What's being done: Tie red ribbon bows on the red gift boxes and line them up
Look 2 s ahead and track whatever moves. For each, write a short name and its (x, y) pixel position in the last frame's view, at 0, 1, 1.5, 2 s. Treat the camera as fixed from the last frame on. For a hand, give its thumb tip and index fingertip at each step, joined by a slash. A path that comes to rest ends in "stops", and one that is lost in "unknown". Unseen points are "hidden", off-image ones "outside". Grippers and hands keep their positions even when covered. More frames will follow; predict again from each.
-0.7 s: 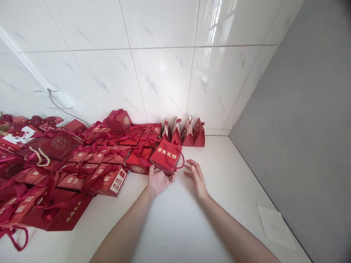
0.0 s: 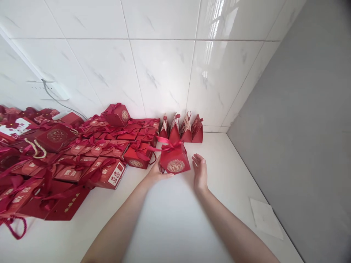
red gift box with gold emblem and cord handle: (175, 158) (173, 172) (172, 169) (168, 176)
left hand: (170, 173)/(169, 156) (163, 157)/(167, 151) (165, 162)/(168, 152) (156, 167)/(156, 157)
right hand: (203, 159)/(196, 155) (174, 191)/(187, 156) (176, 182)/(188, 156) (182, 182)/(184, 157)

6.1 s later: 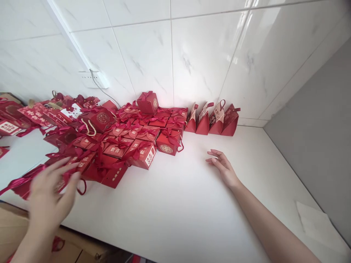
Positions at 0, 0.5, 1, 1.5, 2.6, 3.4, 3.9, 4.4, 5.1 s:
red gift box with white end label and ribbon bow: (143, 154) (154, 158) (186, 168) (211, 171) (211, 168) stops
left hand: (92, 168)/(93, 158) (145, 156)/(139, 158) (187, 178)/(181, 149) (204, 152)/(195, 156) (204, 165)/(196, 168) (203, 166)/(194, 170) (199, 169)/(189, 170) (184, 172)/(185, 170) (211, 162)/(210, 162)
right hand: (214, 158)/(212, 151) (211, 160)/(210, 153) (216, 152)/(212, 147) (225, 154)/(221, 156) (223, 160)/(225, 166) (223, 163)/(226, 171) (220, 157)/(224, 165) (221, 154)/(226, 163) (219, 153)/(222, 161)

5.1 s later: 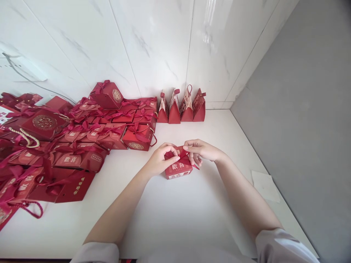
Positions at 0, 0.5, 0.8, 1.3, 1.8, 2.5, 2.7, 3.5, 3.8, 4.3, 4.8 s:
left hand: (178, 157)/(177, 157) (177, 159)/(175, 151) (170, 154)/(165, 155) (169, 156)/(168, 155) (167, 153)/(162, 154) (165, 153)/(159, 156) (164, 155)/(160, 155) (164, 155)/(155, 162) (162, 155)/(152, 160) (161, 156)/(161, 150) (167, 159)/(163, 159)
right hand: (183, 148)/(187, 154) (188, 142)/(188, 146) (190, 166)/(196, 167) (191, 165)/(200, 167) (192, 164)/(203, 167) (193, 167)/(198, 171) (200, 172)/(202, 169) (181, 154)/(187, 160) (181, 154)/(187, 161) (184, 151)/(188, 157) (184, 151)/(187, 156)

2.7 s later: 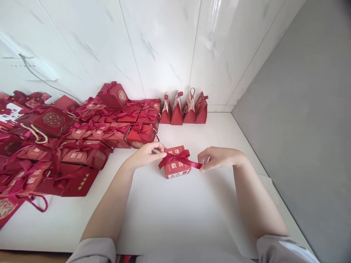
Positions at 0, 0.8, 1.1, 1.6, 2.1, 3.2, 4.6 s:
left hand: (166, 153)/(162, 154) (166, 154)/(158, 160) (165, 154)/(155, 158) (164, 154)/(164, 149) (170, 158)/(166, 158) (169, 160)/(167, 161) (174, 149)/(172, 148)
right hand: (201, 171)/(203, 168) (183, 152)/(188, 159) (183, 153)/(189, 160) (186, 150)/(190, 156) (186, 150)/(189, 155) (192, 160)/(197, 165) (191, 157)/(190, 155)

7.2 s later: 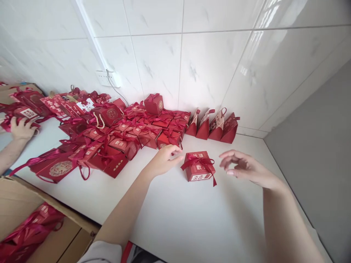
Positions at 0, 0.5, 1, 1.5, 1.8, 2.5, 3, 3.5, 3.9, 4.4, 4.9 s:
left hand: (183, 157)/(183, 154) (190, 167)/(188, 163) (192, 165)/(188, 176) (190, 171)/(190, 181) (192, 180)/(191, 189) (182, 157)/(181, 159) (201, 157)/(199, 151) (205, 167)/(203, 158) (197, 160)/(196, 160) (196, 157)/(191, 161) (197, 157)/(188, 158)
right hand: (225, 173)/(218, 159) (209, 177)/(205, 147) (204, 177)/(200, 149) (201, 174)/(200, 148) (202, 173)/(200, 148) (216, 156)/(212, 156) (210, 157)/(204, 159) (209, 153)/(203, 158) (209, 153)/(198, 154) (210, 150)/(206, 151) (194, 172)/(194, 161)

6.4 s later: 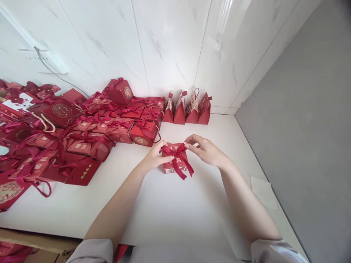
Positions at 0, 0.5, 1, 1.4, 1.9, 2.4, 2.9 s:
left hand: (175, 158)/(171, 151) (179, 158)/(174, 156) (171, 160)/(163, 160) (166, 171)/(163, 182) (153, 175)/(156, 180) (161, 163)/(159, 175) (161, 169)/(157, 179)
right hand: (187, 145)/(187, 147) (182, 151)/(180, 155) stops

